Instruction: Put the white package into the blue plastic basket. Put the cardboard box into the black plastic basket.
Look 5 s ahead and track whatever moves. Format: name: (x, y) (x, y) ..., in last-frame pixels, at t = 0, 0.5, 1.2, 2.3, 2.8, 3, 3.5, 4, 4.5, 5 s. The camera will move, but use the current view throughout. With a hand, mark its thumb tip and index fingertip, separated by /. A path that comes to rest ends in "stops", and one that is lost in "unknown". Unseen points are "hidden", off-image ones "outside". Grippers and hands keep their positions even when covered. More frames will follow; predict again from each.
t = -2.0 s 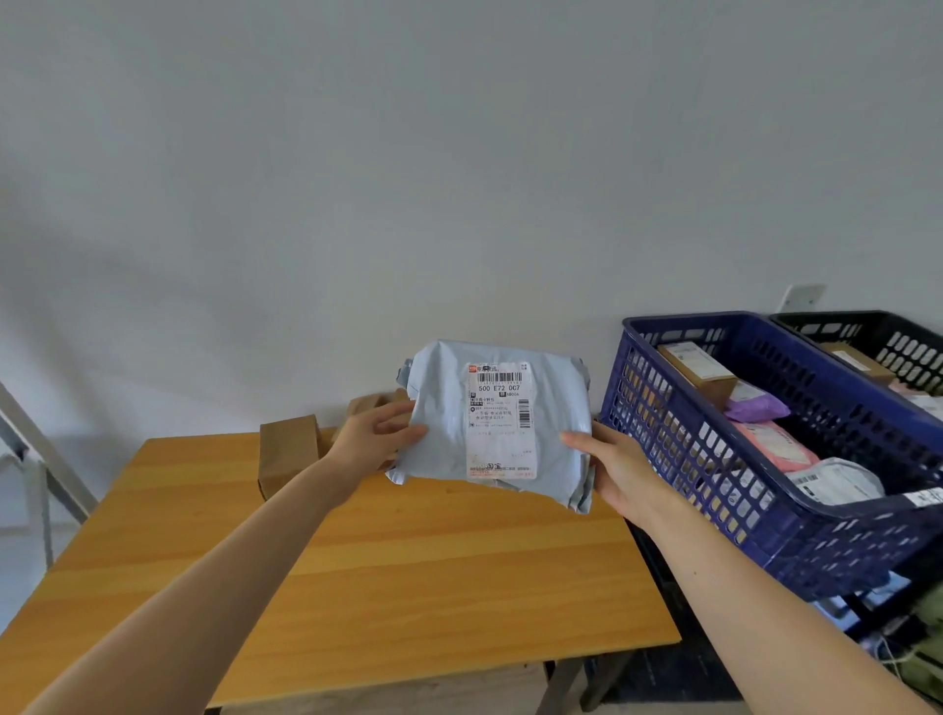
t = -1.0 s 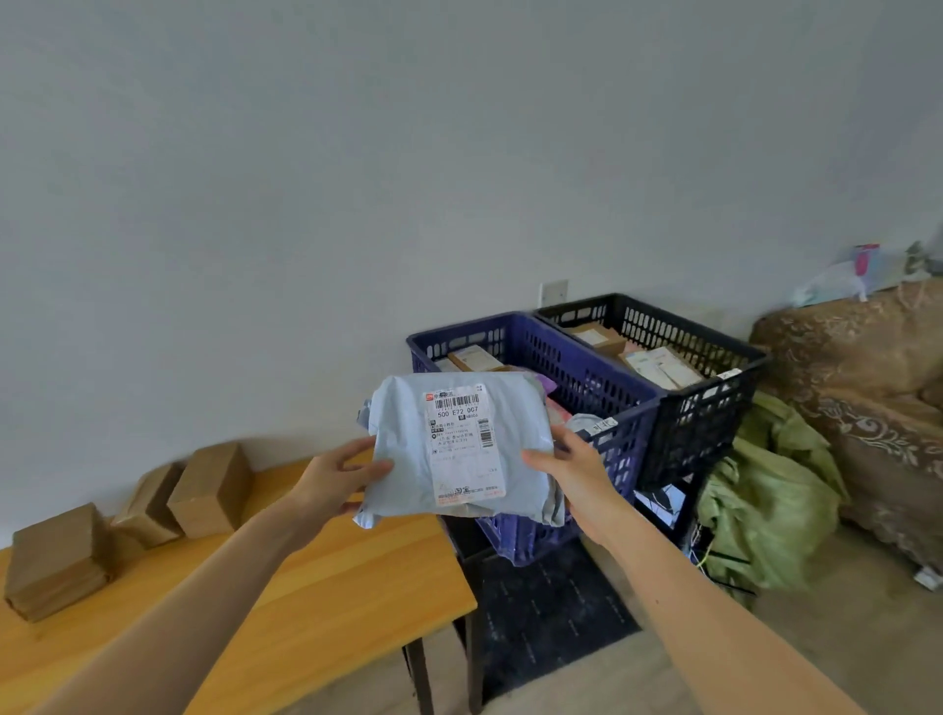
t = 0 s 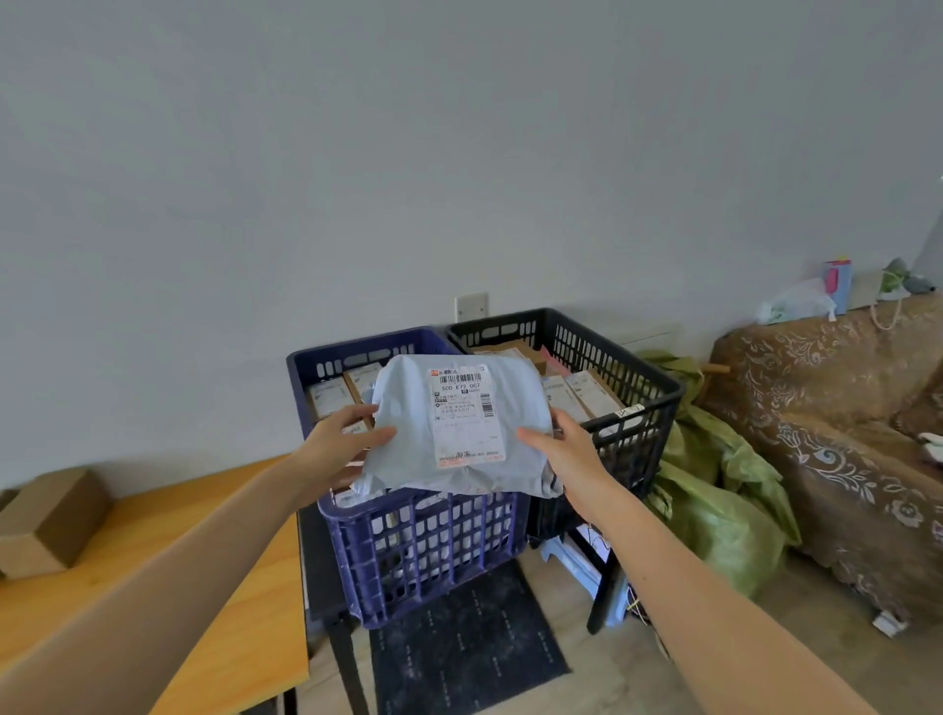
white plastic mailer package: (460, 425) (436, 378) (422, 413) (430, 433) (431, 439) (431, 440) (426, 430) stops
left hand: (395, 430)/(387, 410) (388, 396)/(383, 385) (387, 438)/(381, 423) (404, 457)/(410, 420) (408, 467)/(413, 428) (408, 467)/(413, 428) (370, 410)/(362, 381) (208, 431)/(191, 405) outside outside
right hand: (517, 429)/(524, 414) (479, 373)/(480, 362) (462, 403)/(466, 382) (450, 446)/(427, 412) (457, 457)/(427, 419) (457, 457)/(426, 420) (393, 397)/(383, 374) (248, 402)/(240, 381) (62, 483)/(64, 458) (50, 515)/(64, 492)

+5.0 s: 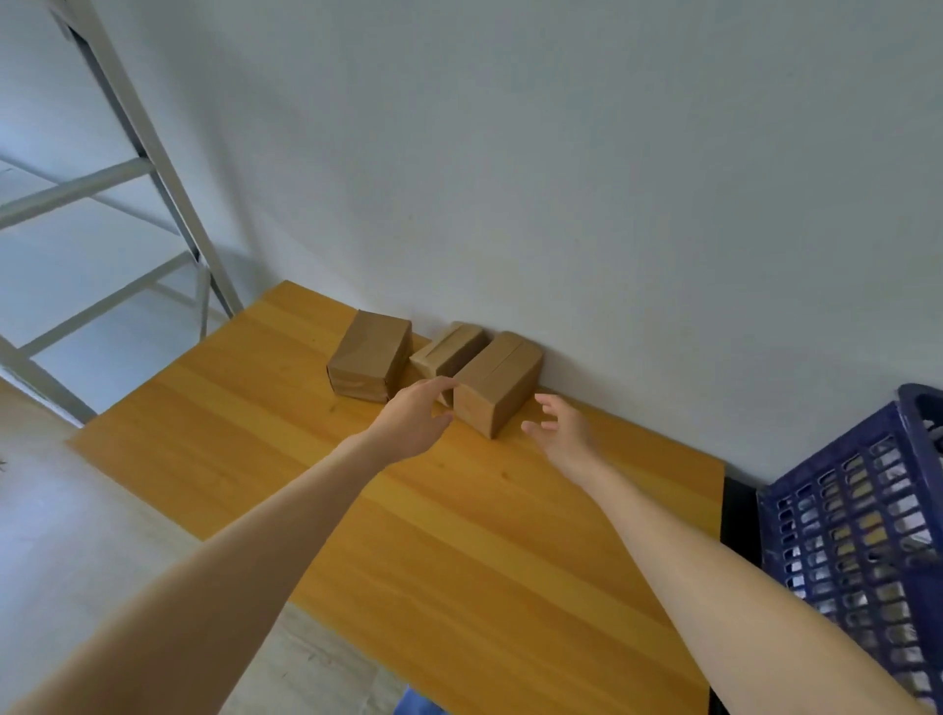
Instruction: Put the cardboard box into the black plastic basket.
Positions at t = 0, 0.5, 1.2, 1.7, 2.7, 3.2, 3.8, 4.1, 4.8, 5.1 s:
tall cardboard box with label: (497, 382) (501, 377) (519, 392) (499, 417) (426, 433) (385, 431) (387, 421) (461, 495) outside hidden
left hand: (451, 406)/(457, 371) (472, 375)/(473, 352) (488, 375)/(498, 372) (485, 411)/(492, 383) (349, 435)/(378, 440) (310, 469)/(341, 421) (297, 454)/(341, 383) (368, 535)/(415, 452) outside unknown
right hand: (525, 420)/(537, 393) (502, 388)/(532, 370) (519, 397)/(536, 388) (504, 415)/(515, 412) (449, 501)/(473, 453) (347, 493)/(388, 439) (353, 487)/(420, 420) (425, 575)/(510, 502) outside unknown

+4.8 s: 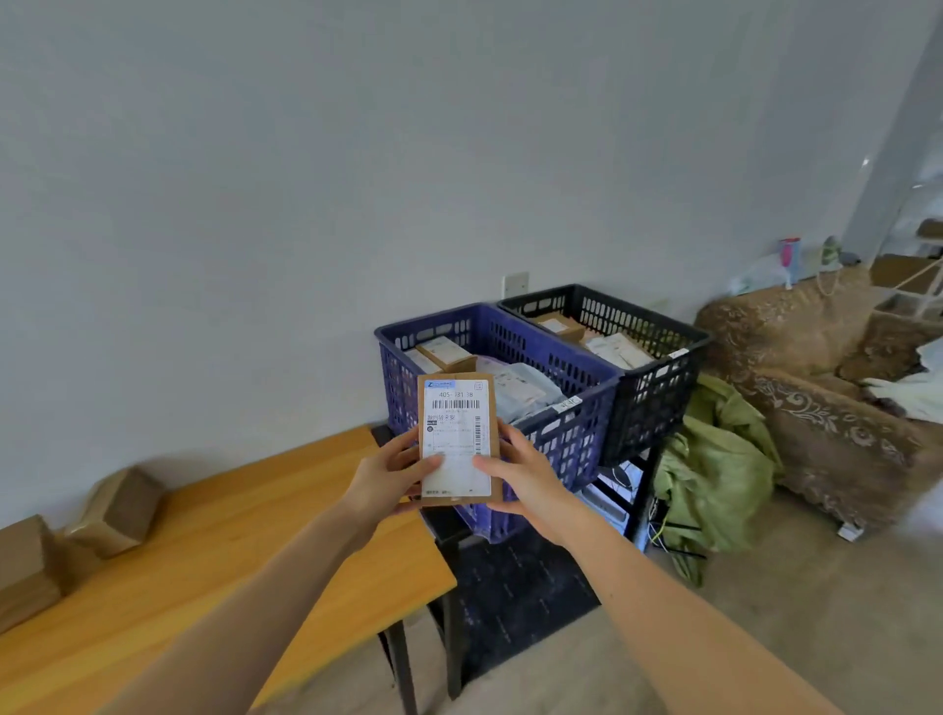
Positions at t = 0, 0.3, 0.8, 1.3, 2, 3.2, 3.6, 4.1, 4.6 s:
tall cardboard box with label: (458, 438) (586, 441) (707, 421) (700, 316) (636, 296) (593, 332) (586, 346) (583, 360) (579, 360)
left hand: (441, 454)/(427, 425) (567, 459)/(545, 432) (685, 426)/(660, 410) (689, 318)/(662, 316) (621, 302)/(603, 299) (588, 344)/(584, 323) (592, 367)/(593, 348) (587, 375)/(586, 361) (582, 376)/(572, 349)
right hand: (473, 462)/(483, 420) (594, 463)/(599, 426) (716, 435)/(713, 414) (710, 316)/(704, 310) (639, 306)/(632, 294) (597, 337)/(583, 333) (590, 351)/(574, 343) (590, 372)/(574, 352) (594, 380)/(569, 353)

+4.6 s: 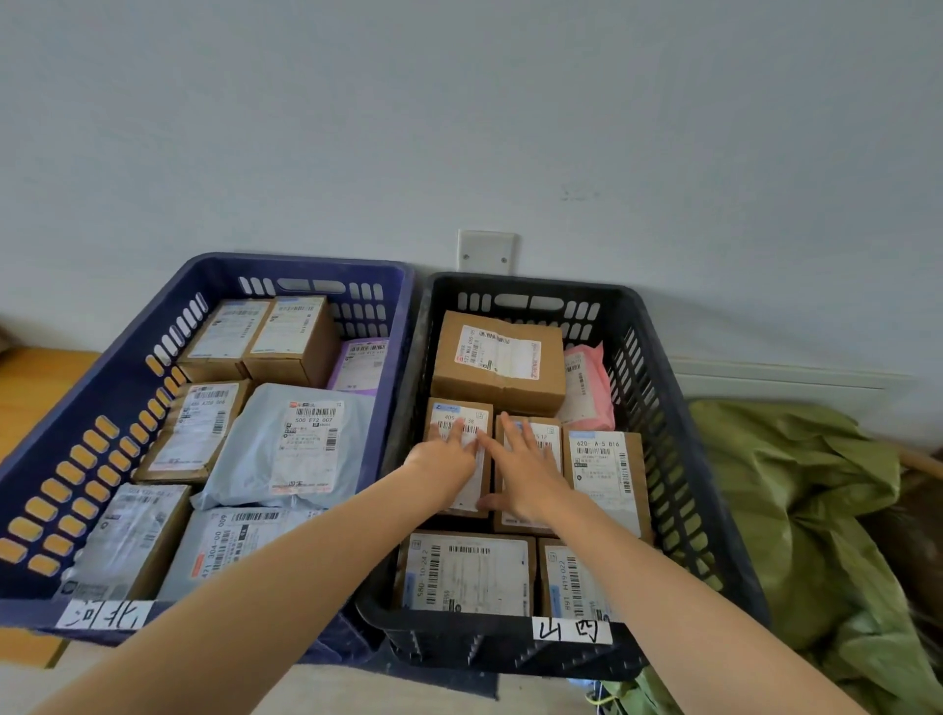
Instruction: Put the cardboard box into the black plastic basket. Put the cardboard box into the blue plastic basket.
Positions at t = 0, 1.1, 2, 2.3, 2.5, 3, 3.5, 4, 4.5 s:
left hand: (439, 487)/(476, 424) (442, 441)/(454, 391) outside outside outside outside outside outside outside
right hand: (478, 499)/(478, 423) (470, 456)/(470, 387) outside outside outside outside outside outside outside

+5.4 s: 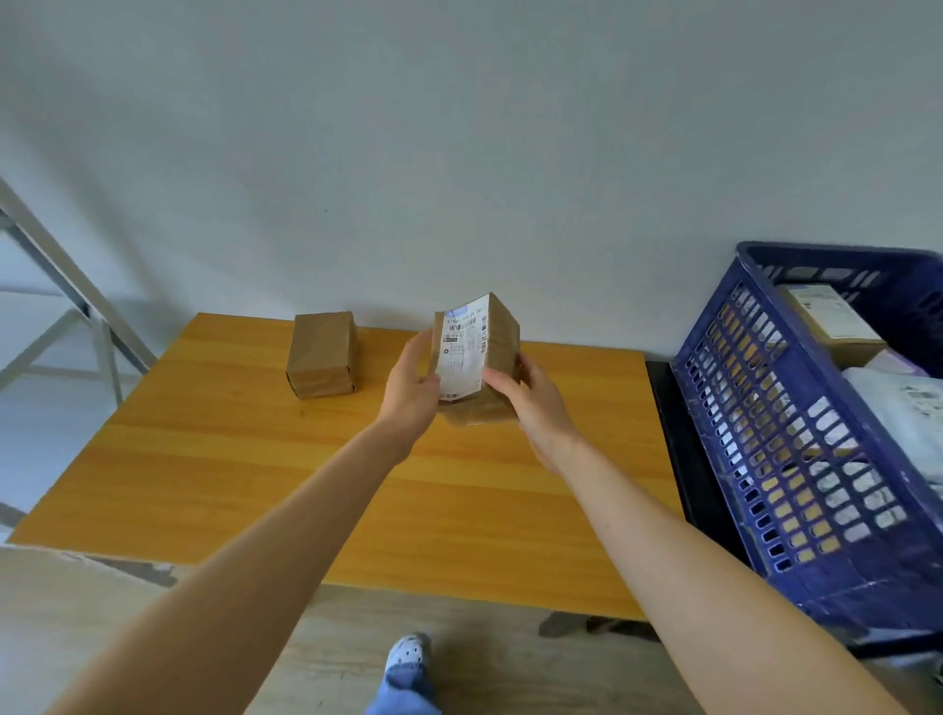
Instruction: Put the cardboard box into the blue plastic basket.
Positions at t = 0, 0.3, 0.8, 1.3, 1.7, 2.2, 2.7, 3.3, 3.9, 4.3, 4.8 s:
small taped cardboard box: (476, 358) (488, 391) (471, 418) (534, 510) (743, 647) outside outside outside outside outside (901, 324)
left hand: (430, 377)/(430, 327) (443, 410)/(422, 371) (412, 447)/(390, 397) (462, 540)/(448, 466) (670, 682)/(642, 556) outside outside outside outside outside/(932, 296) (884, 341)/(870, 312)
right hand: (480, 370)/(492, 350) (519, 422)/(508, 396) (508, 477)/(512, 427) (569, 597)/(588, 533) outside/(830, 682) outside outside outside outside outside (923, 344)/(917, 327)

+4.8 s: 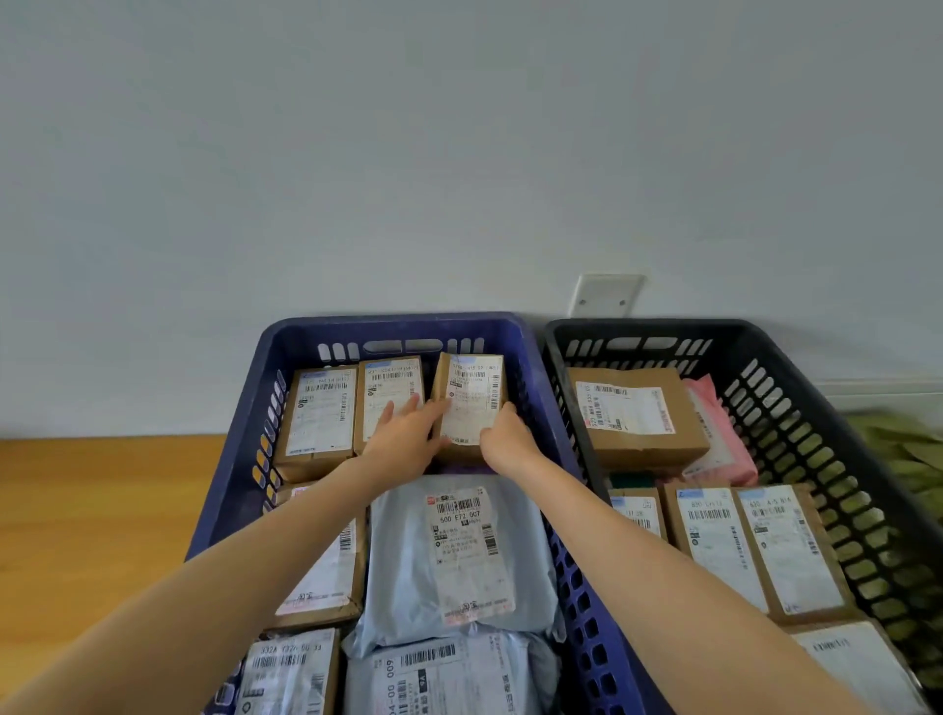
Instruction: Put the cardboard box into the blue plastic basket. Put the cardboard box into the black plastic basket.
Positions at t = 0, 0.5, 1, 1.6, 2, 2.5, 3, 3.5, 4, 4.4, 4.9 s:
small taped cardboard box: (470, 405) (466, 406) (468, 408) (460, 422) (460, 422) hidden hidden hidden hidden hidden hidden
left hand: (443, 431)/(445, 391) (437, 435)/(452, 401) (430, 436)/(452, 405) (156, 458)/(195, 405) outside outside outside outside outside outside outside
right hand: (489, 429)/(507, 402) (474, 434)/(487, 384) (471, 427)/(472, 391) (262, 445)/(271, 398) outside outside outside outside outside outside outside

